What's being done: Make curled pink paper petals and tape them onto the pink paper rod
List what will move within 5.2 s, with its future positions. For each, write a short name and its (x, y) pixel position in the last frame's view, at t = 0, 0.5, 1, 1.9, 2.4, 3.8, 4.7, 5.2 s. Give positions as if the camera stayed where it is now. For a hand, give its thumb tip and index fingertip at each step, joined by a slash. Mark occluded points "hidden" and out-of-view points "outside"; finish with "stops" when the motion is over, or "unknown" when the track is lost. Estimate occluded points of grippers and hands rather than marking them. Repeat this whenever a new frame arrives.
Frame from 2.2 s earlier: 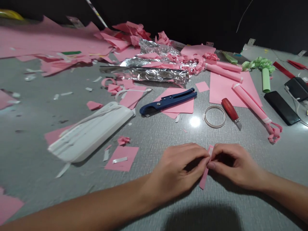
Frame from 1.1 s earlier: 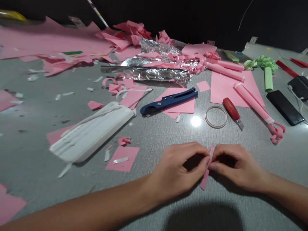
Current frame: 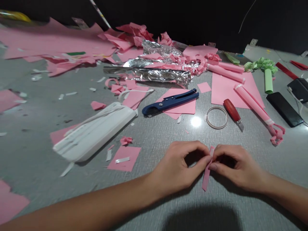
narrow pink paper strip: (208, 169) (208, 170) (209, 165) (214, 158) (213, 163) (211, 164) (211, 163) (209, 167)
left hand: (210, 156)/(212, 162) (209, 156)/(211, 162) (209, 158)/(213, 163) (208, 156)/(212, 162) (208, 153)/(211, 160) (206, 156)/(209, 160) (207, 154)/(211, 159) (205, 160)/(206, 164)
right hand: (208, 165)/(209, 169) (207, 166)/(208, 171) (209, 161)/(211, 167) (210, 157)/(213, 158) (209, 164)/(212, 161) (208, 165)/(211, 161) (206, 165)/(211, 160) (204, 168)/(209, 162)

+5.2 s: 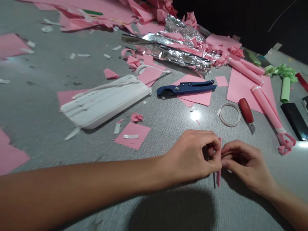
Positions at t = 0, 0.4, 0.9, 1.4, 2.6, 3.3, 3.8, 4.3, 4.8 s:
narrow pink paper strip: (219, 162) (221, 162) (223, 160) (227, 150) (232, 146) (234, 142) (236, 148) (234, 136) (230, 140)
left hand: (215, 154)/(217, 159) (214, 154)/(217, 158) (213, 153)/(216, 157) (212, 149)/(214, 153) (220, 145)/(214, 157) (223, 156)/(218, 165) (220, 154)/(219, 164) (227, 157)/(229, 162) (228, 163)/(224, 167)
right hand: (215, 163)/(219, 157) (216, 164)/(219, 156) (219, 160)/(222, 156) (226, 147)/(225, 150) (229, 147)/(228, 145) (230, 148)/(230, 150) (222, 152)/(221, 160) (226, 153)/(223, 152) (223, 158)/(226, 164)

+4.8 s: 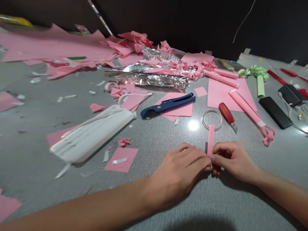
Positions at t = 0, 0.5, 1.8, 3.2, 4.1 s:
narrow pink paper strip: (211, 143) (211, 145) (204, 145) (209, 151) (207, 156)
left hand: (210, 165)/(210, 169) (204, 166)/(208, 172) (203, 150)/(208, 153) (208, 153)/(217, 155) (205, 152)/(211, 157)
right hand: (203, 161)/(211, 166) (202, 161)/(214, 173) (204, 157)/(202, 163) (203, 155)/(204, 158) (202, 158)/(206, 162)

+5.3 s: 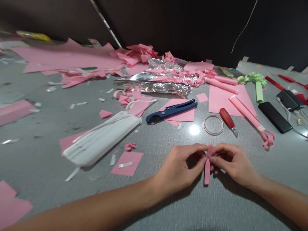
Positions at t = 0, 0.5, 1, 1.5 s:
narrow pink paper strip: (208, 166) (208, 171) (213, 174) (212, 177)
right hand: (205, 162)/(207, 161) (204, 162)/(206, 162) (206, 164)/(210, 167) (204, 166)/(208, 168)

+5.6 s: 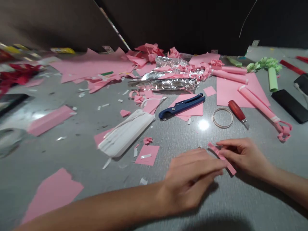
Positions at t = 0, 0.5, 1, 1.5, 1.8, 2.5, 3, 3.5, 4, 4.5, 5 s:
narrow pink paper strip: (222, 158) (226, 153) stops
thin roll of double-sided tape: (222, 117) (226, 120) (231, 118) (234, 125) (235, 123) (232, 126) (232, 129) (231, 125) (229, 124) (229, 123) (227, 127)
left hand: (217, 166)/(227, 167) (209, 133)/(210, 143) (207, 129)/(213, 122) (209, 132)/(215, 123) (197, 145)/(209, 141) unknown
right hand: (217, 150)/(215, 154) (231, 128)/(226, 127) (237, 131)/(236, 132) (247, 122)/(246, 131) (245, 122)/(243, 130) (239, 124)/(240, 132) (235, 135)/(234, 138) (231, 140)/(224, 140) (233, 136)/(225, 135) (233, 137)/(225, 137) (231, 141)/(224, 141)

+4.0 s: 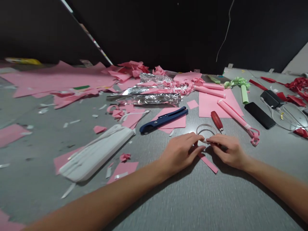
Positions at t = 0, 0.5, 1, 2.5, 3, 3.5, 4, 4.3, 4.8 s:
thin roll of double-sided tape: (206, 133) (206, 133) (204, 137) (205, 142) (206, 137) (202, 142) (196, 148) (200, 142) (203, 140)
left hand: (203, 145)/(205, 141) (204, 143)/(199, 143) (206, 147)/(198, 146) (202, 141)/(193, 147) (203, 147)/(206, 143) (201, 138)/(190, 147) (189, 129)/(182, 148) (188, 128)/(195, 135) (202, 141)/(195, 146)
right hand: (212, 145)/(205, 145) (212, 146)/(205, 146) (211, 149)/(205, 150) (213, 148)/(209, 151) (212, 145)/(207, 147) (213, 150)/(207, 152) (211, 153)/(203, 154) (212, 147)/(207, 151) (212, 149)/(206, 152)

